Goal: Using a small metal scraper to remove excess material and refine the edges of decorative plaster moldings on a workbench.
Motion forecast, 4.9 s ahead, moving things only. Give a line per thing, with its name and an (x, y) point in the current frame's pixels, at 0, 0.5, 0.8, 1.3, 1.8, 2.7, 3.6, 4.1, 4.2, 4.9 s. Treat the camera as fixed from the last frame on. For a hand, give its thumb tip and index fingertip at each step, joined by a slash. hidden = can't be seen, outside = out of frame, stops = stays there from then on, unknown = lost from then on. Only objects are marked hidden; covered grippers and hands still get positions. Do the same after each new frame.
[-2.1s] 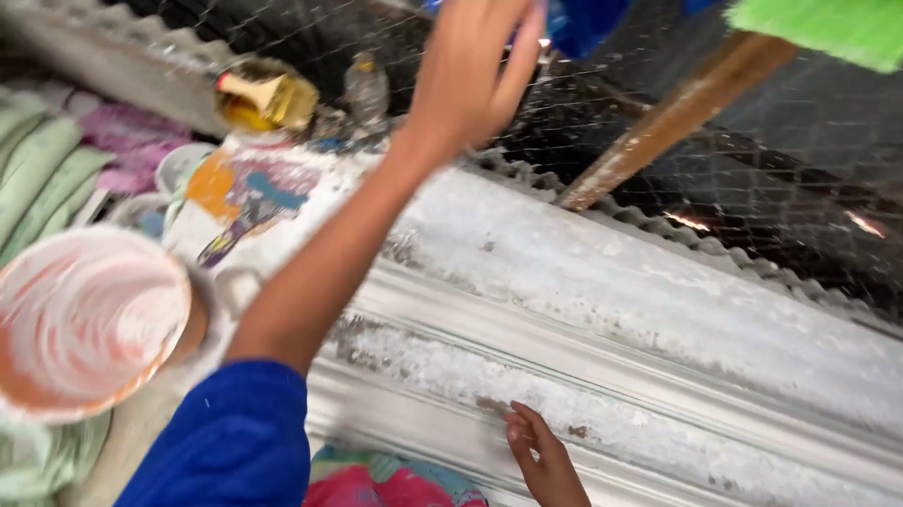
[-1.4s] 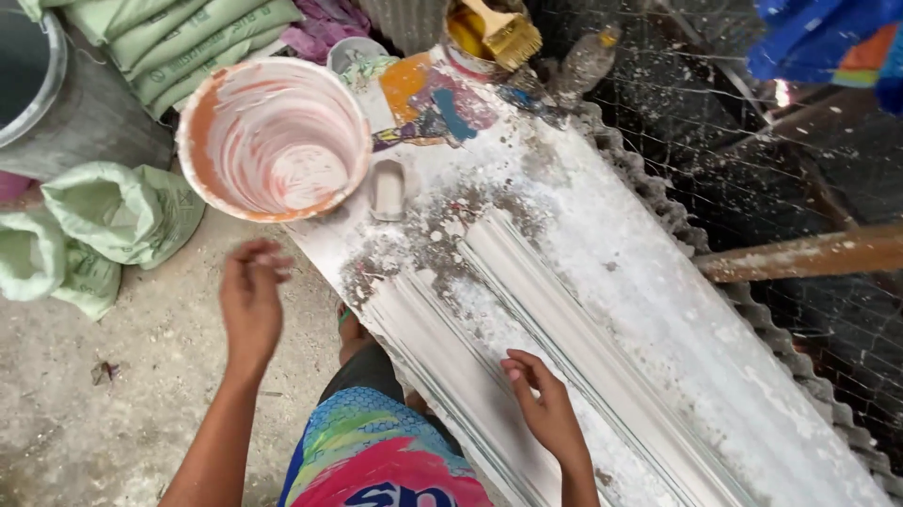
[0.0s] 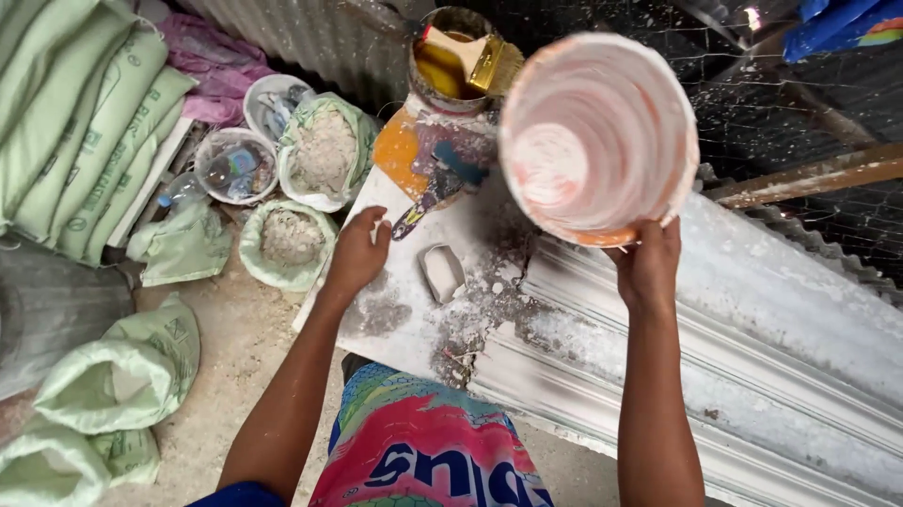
orange plaster-coated bucket: (597, 139) (637, 142) stops
metal scraper with purple handle: (427, 201) (431, 197) (407, 196) (363, 257) (341, 256) (317, 271) (355, 288) (312, 270) (313, 271) (382, 296)
small white plastic scoop: (442, 273) (442, 273) (442, 273) (441, 276) (453, 240) (455, 143) stops
left hand: (383, 218)/(384, 206) (407, 225)/(405, 204) (391, 219)/(386, 201) (363, 277)/(353, 273) (333, 282)/(339, 277) (334, 295)/(319, 278) (358, 320)/(338, 286) (336, 310)/(308, 267) (346, 312)/(314, 267) (390, 342)/(380, 298)
right hand: (632, 223)/(644, 200) (660, 195)/(673, 194) (656, 209)/(651, 220) (452, 309)/(451, 300) (466, 259)/(467, 256) (369, 259)/(370, 265) (369, 303)/(353, 312) (322, 281)/(327, 266) (323, 280)/(326, 270) (391, 315)/(394, 304)

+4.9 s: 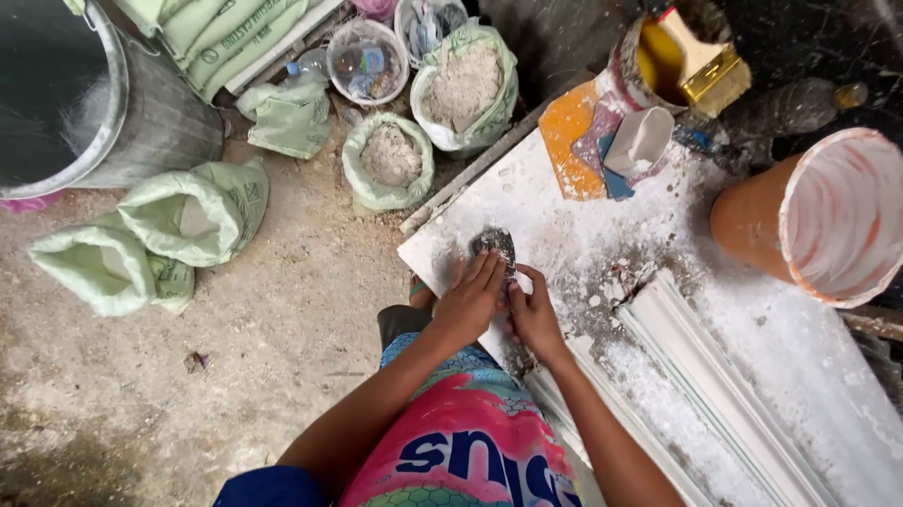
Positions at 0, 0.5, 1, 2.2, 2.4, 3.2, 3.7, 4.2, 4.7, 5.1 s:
metal scraper with purple handle: (501, 261) (397, 225) (470, 174) (528, 392) (529, 394) (544, 363) (544, 354) (553, 362) (560, 347) (536, 353)
left hand: (487, 306)/(497, 262) (392, 245)/(385, 242) (452, 187)/(447, 185) (510, 415)/(517, 394) (507, 413)/(524, 391) (539, 400)/(528, 372) (518, 376)/(510, 373) (529, 376)/(533, 364) (553, 370)/(540, 363) (550, 360)/(541, 350)
right hand: (509, 284)/(509, 273) (460, 333)/(452, 294) (548, 320)/(545, 298) (538, 357)/(536, 359) (540, 366)/(535, 357) (574, 368)/(581, 365) (574, 371)/(578, 369) stops

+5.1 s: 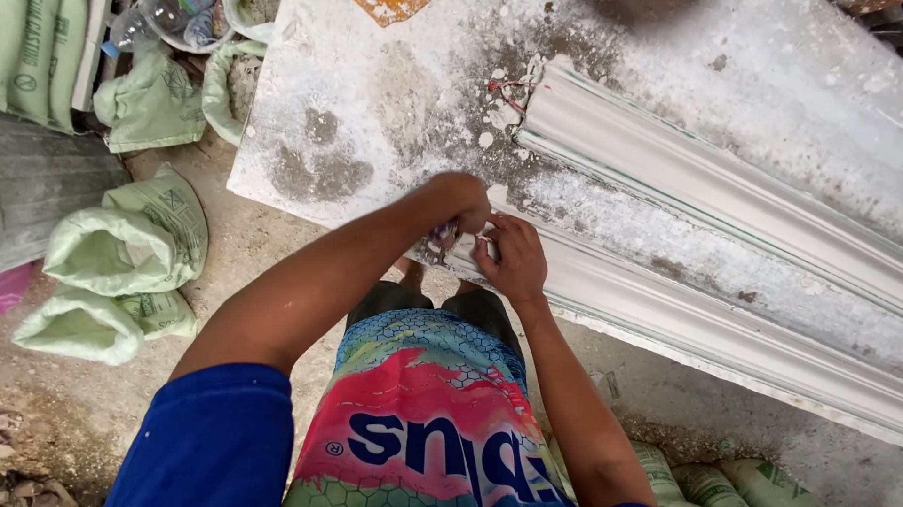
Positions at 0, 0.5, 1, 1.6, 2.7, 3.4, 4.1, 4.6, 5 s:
metal scraper with purple handle: (446, 232) (470, 208) (453, 222) (441, 201) (584, 276) (631, 282) (601, 269) (529, 241) (529, 239)
left hand: (458, 233)/(456, 227) (456, 239)/(453, 229) (472, 220)/(469, 209) (449, 217)/(447, 204) (560, 290)/(546, 260) (605, 291)/(614, 276) (572, 271)/(576, 258) (521, 245)/(518, 241) (503, 238)/(504, 235)
right hand: (481, 238)/(488, 237) (481, 236)/(487, 236) (482, 237)/(486, 236) (481, 245)/(488, 240) (608, 302)/(600, 271) (653, 304)/(644, 282) (614, 285)/(606, 264) (556, 264)/(546, 241) (541, 256)/(532, 233)

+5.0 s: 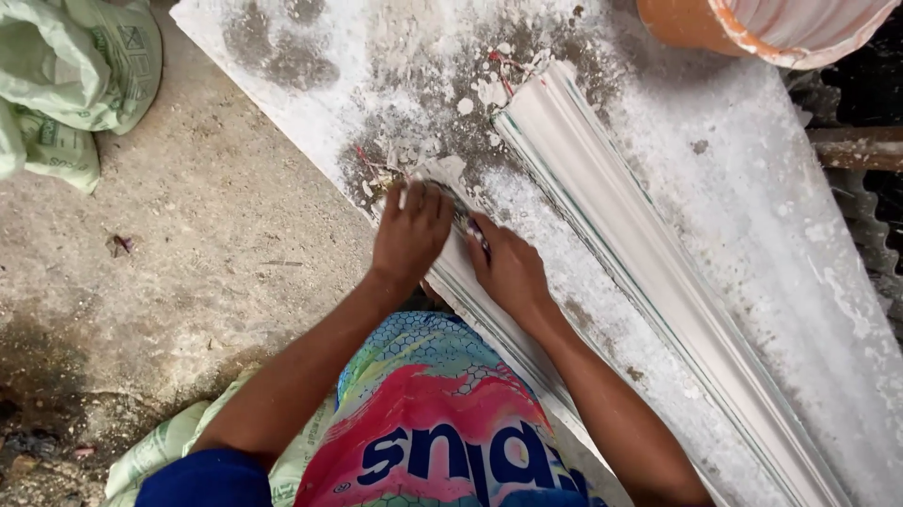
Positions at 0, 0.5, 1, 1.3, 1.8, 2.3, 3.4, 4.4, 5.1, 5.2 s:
metal scraper with purple handle: (463, 218) (508, 211) (415, 154) outside outside (371, 77) (501, 264) (604, 380) (624, 402) (623, 400)
left hand: (438, 204)/(440, 201) (479, 212)/(479, 165) (415, 172)/(404, 156) outside outside (328, 111)/(344, 79) (486, 250)/(503, 256) (595, 374)/(598, 368) (613, 385)/(618, 388) (612, 383)/(619, 386)
right hand: (466, 239)/(469, 216) (500, 239)/(505, 221) (520, 322)/(526, 281) (513, 290)/(514, 264) (409, 223)/(417, 199) (464, 267)/(475, 251) (565, 398)/(593, 427) (598, 436)/(636, 465) (625, 447)/(654, 481) (627, 448)/(655, 482)

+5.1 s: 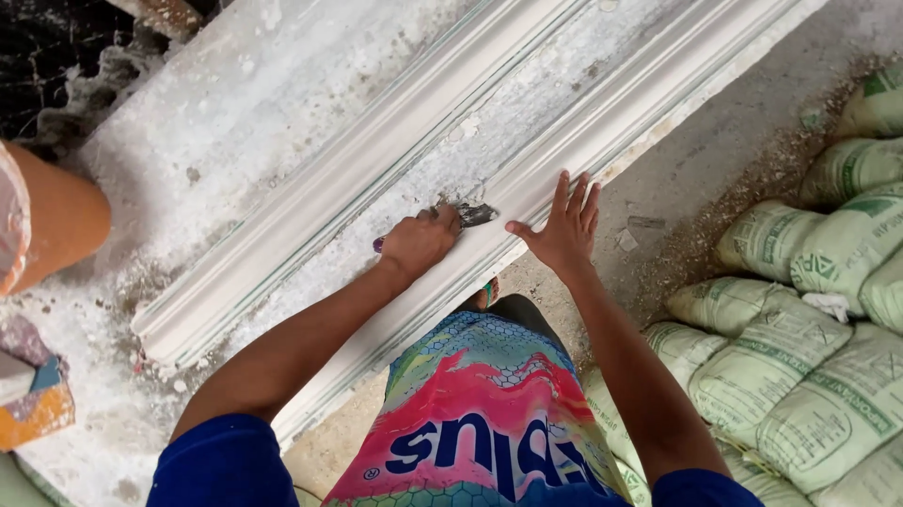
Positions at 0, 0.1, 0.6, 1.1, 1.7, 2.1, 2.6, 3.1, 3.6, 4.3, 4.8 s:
metal scraper with purple handle: (459, 220) (456, 221) (487, 193) (626, 82) (707, 10) outside outside outside outside outside outside
left hand: (432, 238)/(442, 226) (430, 239)/(440, 225) (466, 211)/(478, 191) (601, 99)/(608, 88) (686, 23)/(689, 19) outside outside outside outside outside outside
right hand: (502, 225)/(567, 174) (502, 225)/(567, 173) (507, 217)/(571, 171) (653, 118)/(713, 70) (727, 40)/outside (761, 30)/outside outside outside outside outside outside

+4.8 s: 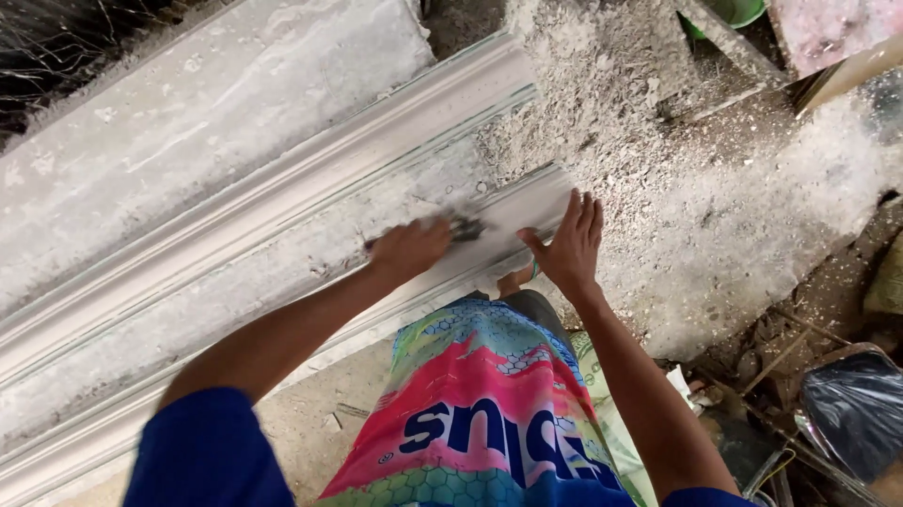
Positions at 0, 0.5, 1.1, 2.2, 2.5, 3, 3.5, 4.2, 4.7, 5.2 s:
metal scraper with purple handle: (451, 231) (540, 190) (620, 199) (608, 215) (605, 201) (604, 198) (597, 139) (563, 70) (547, 52) (587, 30)
left hand: (436, 244)/(442, 232) (525, 187)/(524, 188) (616, 188)/(613, 214) (524, 192)/(514, 170) (524, 192)/(514, 171) (524, 191)/(515, 169) (447, 104)/(426, 77) (420, 81)/(398, 62) stops
right hand: (517, 232)/(576, 190) (552, 240)/(598, 199) (633, 241)/(631, 210) (632, 239)/(622, 224) (626, 222)/(616, 208) (620, 215)/(611, 204) (615, 158)/(607, 150) (574, 81)/(567, 75) (558, 61)/(552, 59) (599, 50)/(588, 52)

